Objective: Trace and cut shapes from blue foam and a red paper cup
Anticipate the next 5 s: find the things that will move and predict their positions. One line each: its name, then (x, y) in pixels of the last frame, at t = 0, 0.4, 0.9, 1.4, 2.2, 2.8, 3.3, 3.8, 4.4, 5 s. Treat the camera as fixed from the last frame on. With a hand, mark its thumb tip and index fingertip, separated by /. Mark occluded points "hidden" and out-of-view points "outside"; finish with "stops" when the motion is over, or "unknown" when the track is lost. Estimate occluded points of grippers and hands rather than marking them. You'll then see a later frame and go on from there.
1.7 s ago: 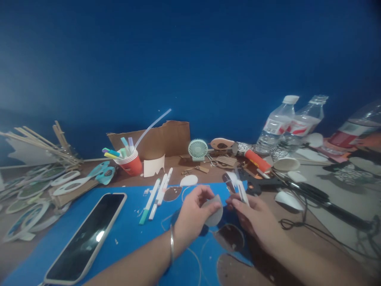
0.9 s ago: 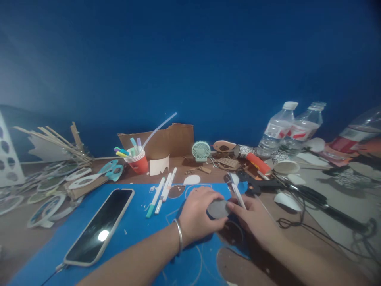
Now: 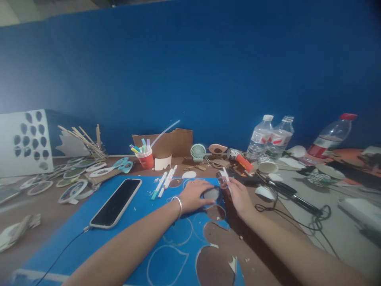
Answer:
petal-shaped paper template: (211, 195) (211, 195) (211, 197) (212, 196) (212, 192) (211, 189) (211, 198) (199, 195) (196, 205) (196, 205)
white utility knife: (227, 179) (227, 178) (226, 178) (230, 184) (234, 187) (235, 187) (228, 186) (221, 181) (213, 186) (208, 187)
left hand: (215, 201)/(215, 187) (213, 203)/(213, 189) (209, 204)/(214, 187) (210, 203)/(215, 190) (210, 201)/(215, 188) (199, 182)/(201, 178) (211, 208)/(213, 192) (198, 206)/(203, 188) (193, 194)/(193, 189) (170, 175)/(168, 172)
right hand: (226, 181)/(221, 179) (227, 180)/(221, 178) (226, 180)/(222, 179) (227, 180)/(222, 179) (232, 182)/(228, 182) (231, 181)/(230, 179) (222, 181)/(222, 180) (220, 186)/(223, 182) (220, 197)/(211, 192) (216, 201)/(208, 194)

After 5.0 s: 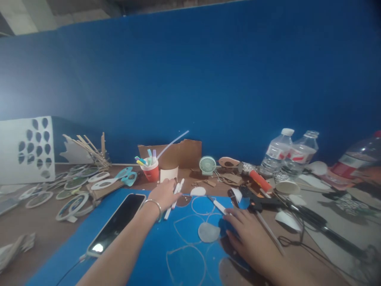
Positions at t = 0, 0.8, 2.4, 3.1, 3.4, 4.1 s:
white utility knife: (222, 209) (227, 218) (227, 218) (227, 218) (227, 218) (215, 212)
black hot glue gun: (260, 203) (260, 203) (261, 200) (270, 202) stops
left hand: (179, 192)/(175, 187) (175, 194)/(175, 188) (173, 194)/(178, 192) (176, 193)/(179, 191) (183, 196)/(185, 194) (186, 197)/(186, 193)
right hand: (233, 229)/(222, 219) (246, 214)/(234, 202) (269, 211)/(259, 203) (199, 243)/(194, 237) (198, 247)/(195, 248) (220, 217)/(215, 213)

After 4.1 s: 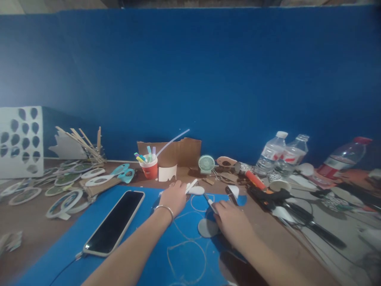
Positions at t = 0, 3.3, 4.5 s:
white utility knife: (214, 208) (219, 225) (219, 225)
red paper cup: (255, 180) (255, 180) (213, 189)
black-handled scissors: (293, 208) (293, 208) (231, 190)
left hand: (185, 194)/(186, 190) (174, 189)/(178, 183) (208, 191)/(207, 184)
right hand: (219, 213)/(214, 209) (266, 181)/(266, 177) (218, 199)/(218, 200)

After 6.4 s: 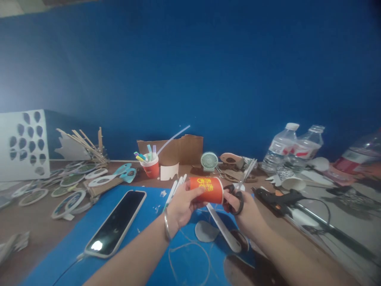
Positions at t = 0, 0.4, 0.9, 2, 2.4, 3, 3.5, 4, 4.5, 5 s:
red paper cup: (206, 191) (195, 175) (199, 179) (198, 177) (202, 180) (199, 181) (201, 184) (203, 185) (205, 188) (207, 189)
black-handled scissors: (238, 190) (221, 210) (222, 205) (224, 202) (226, 203) (225, 205) (225, 205) (227, 206) stops
left hand: (204, 186)/(201, 181) (194, 177)/(192, 173) (198, 181)/(195, 175) (198, 180)/(196, 174) (204, 184)/(201, 178) (196, 179)/(193, 175) (201, 182)/(196, 175) (203, 186)/(197, 178) (205, 189)/(200, 180) (207, 194)/(200, 180)
right hand: (223, 191)/(224, 198) (210, 211)/(221, 214) (213, 206)/(224, 215) (215, 207)/(228, 217) stops

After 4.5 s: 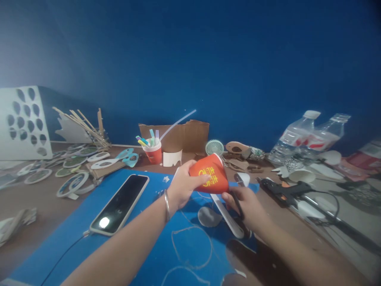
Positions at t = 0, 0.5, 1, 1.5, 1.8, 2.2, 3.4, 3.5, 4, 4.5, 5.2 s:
red paper cup: (209, 175) (211, 176) (211, 178) (211, 180) (213, 182) (215, 186) (220, 189) (219, 192) (213, 210) (215, 214) (215, 216)
black-handled scissors: (232, 195) (233, 195) (234, 194) (231, 191) (233, 188) (233, 188) (248, 176) (246, 177) (228, 187) (234, 182) (234, 183)
left hand: (211, 176)/(205, 167) (212, 181)/(204, 167) (213, 183)/(206, 169) (215, 185)/(208, 172) (217, 188)/(211, 174) (218, 190)/(212, 176) (208, 185)/(212, 166) (208, 178)/(207, 168) (212, 190)/(212, 194) (212, 190)/(213, 194) (217, 192)/(214, 197)
right hand: (220, 193)/(229, 206) (221, 193)/(231, 205) (221, 191)/(231, 205) (221, 192)/(231, 204) (222, 190)/(233, 203) (222, 190)/(230, 200) (230, 180)/(240, 190) (228, 183)/(238, 193) (222, 195)/(221, 194) (224, 193)/(224, 196) (223, 194)/(224, 197)

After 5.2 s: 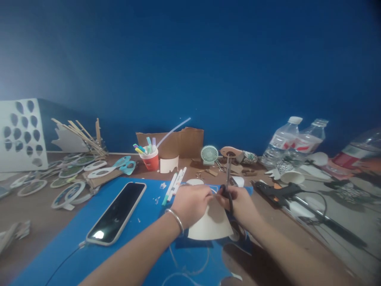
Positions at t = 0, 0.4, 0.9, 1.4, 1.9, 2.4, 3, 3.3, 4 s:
red paper cup: (211, 220) (212, 215) (211, 209) (211, 209) (208, 206) (207, 202) (207, 191) (219, 179) (214, 190)
black-handled scissors: (228, 187) (237, 182) (239, 182) (232, 181) (232, 181) (232, 181) (238, 178) (249, 176) (241, 176)
round white paper cup bottom: hidden hidden (202, 182) (199, 182) (191, 176) (182, 172) (172, 166) (156, 160) hidden
left hand: (212, 196)/(210, 201) (211, 191)/(212, 195) (201, 178)/(201, 183) (197, 174)/(198, 180) (187, 170)/(188, 173) (176, 166)/(181, 167) (167, 161)/(170, 165) (149, 155)/(154, 156) (210, 190)/(210, 189)
right hand: (218, 198)/(219, 201) (219, 191)/(221, 195) (222, 186)/(224, 191) (219, 195)/(226, 200) (219, 196)/(226, 199) (218, 194)/(223, 196) (223, 186)/(230, 193) (234, 178)/(239, 184) (227, 186)/(228, 186)

